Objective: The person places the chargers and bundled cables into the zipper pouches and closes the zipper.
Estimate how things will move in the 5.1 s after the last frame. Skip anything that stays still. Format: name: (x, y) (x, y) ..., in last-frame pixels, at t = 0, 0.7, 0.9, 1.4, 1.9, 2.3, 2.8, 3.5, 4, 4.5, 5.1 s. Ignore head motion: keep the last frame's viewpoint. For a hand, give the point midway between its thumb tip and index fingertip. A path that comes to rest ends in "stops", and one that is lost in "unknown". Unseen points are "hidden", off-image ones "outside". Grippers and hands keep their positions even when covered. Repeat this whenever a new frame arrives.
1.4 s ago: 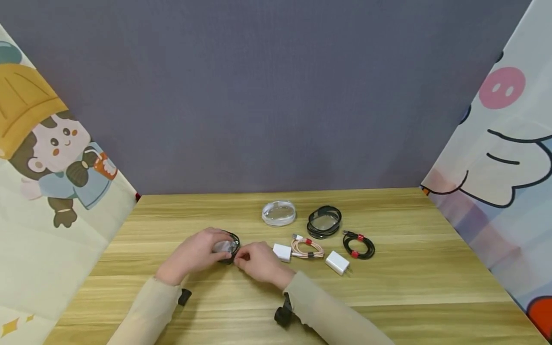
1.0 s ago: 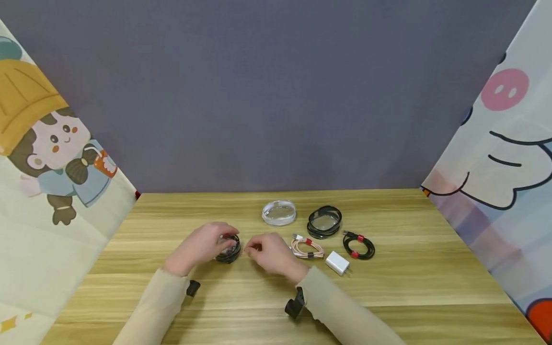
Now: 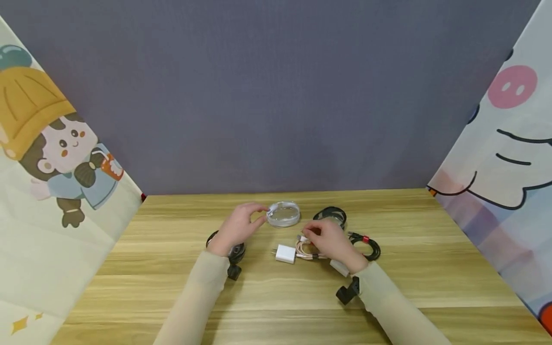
coiled pale pink cable: (308, 249) (308, 249) (308, 249) (309, 249) (309, 250) (310, 245) (309, 233) (302, 224) (293, 223) (288, 224) (286, 224)
left hand: (270, 215) (279, 219) stops
right hand: (305, 234) (309, 239) (311, 243) (312, 244) (312, 245) (315, 238) (319, 230) (312, 222) (303, 219) (297, 219) (294, 221)

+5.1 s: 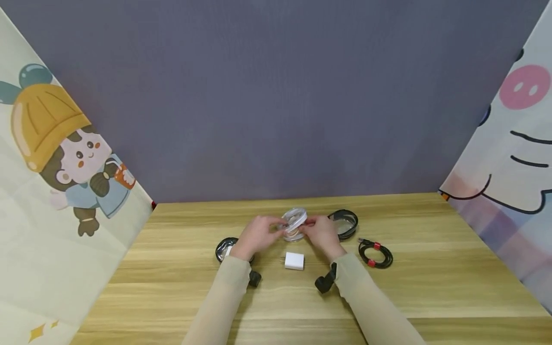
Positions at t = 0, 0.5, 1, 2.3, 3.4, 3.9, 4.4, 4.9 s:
white charger plug: (294, 261) (294, 261) (294, 261) (293, 259) (297, 256) (301, 240) (299, 231) (294, 227)
right hand: (303, 227) (303, 231) (303, 234) (296, 266) (302, 259) (306, 243) (304, 232) (303, 228)

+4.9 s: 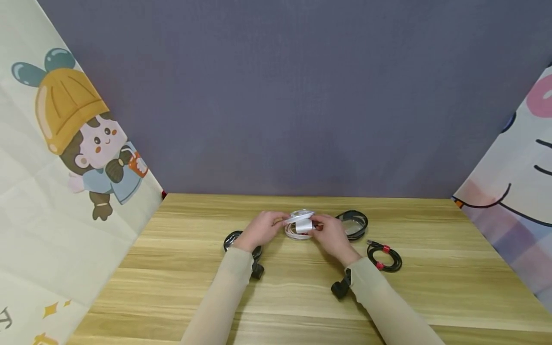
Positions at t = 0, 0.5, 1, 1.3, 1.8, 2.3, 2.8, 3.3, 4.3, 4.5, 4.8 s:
right hand: (312, 227) (312, 225) (322, 223) (324, 215) (319, 215) (316, 219) (312, 227) (314, 221) (305, 230) stops

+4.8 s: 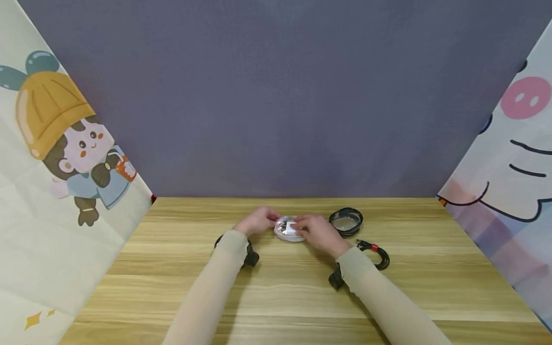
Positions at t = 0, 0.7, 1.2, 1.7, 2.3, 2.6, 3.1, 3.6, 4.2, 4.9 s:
left hand: (281, 224) (279, 224) (273, 228) (270, 232) (268, 238) (271, 240) (275, 237) (272, 226) (272, 226) (270, 233)

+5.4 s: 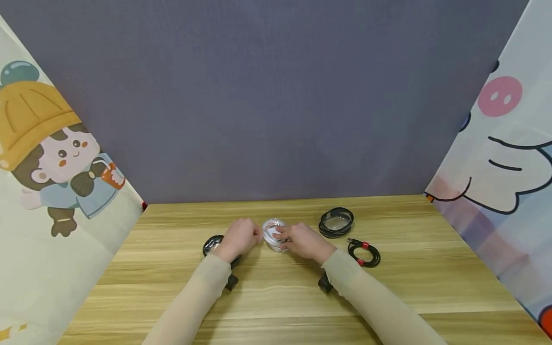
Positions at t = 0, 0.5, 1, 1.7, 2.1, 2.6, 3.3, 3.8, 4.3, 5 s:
left hand: (260, 242) (265, 246) (269, 250) (268, 249) (264, 243) (265, 238) (265, 239) (262, 244) (262, 247) (265, 253)

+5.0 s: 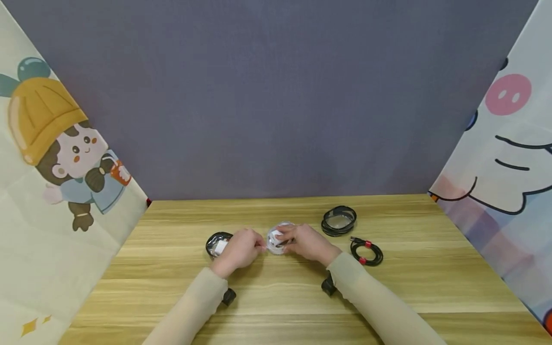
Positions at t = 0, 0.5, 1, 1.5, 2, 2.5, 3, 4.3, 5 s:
left hand: (267, 251) (269, 252) (263, 243) (262, 236) (261, 236) (262, 240) (261, 245) (267, 248) (263, 242)
right hand: (280, 246) (281, 246) (286, 246) (291, 253) (285, 247) stops

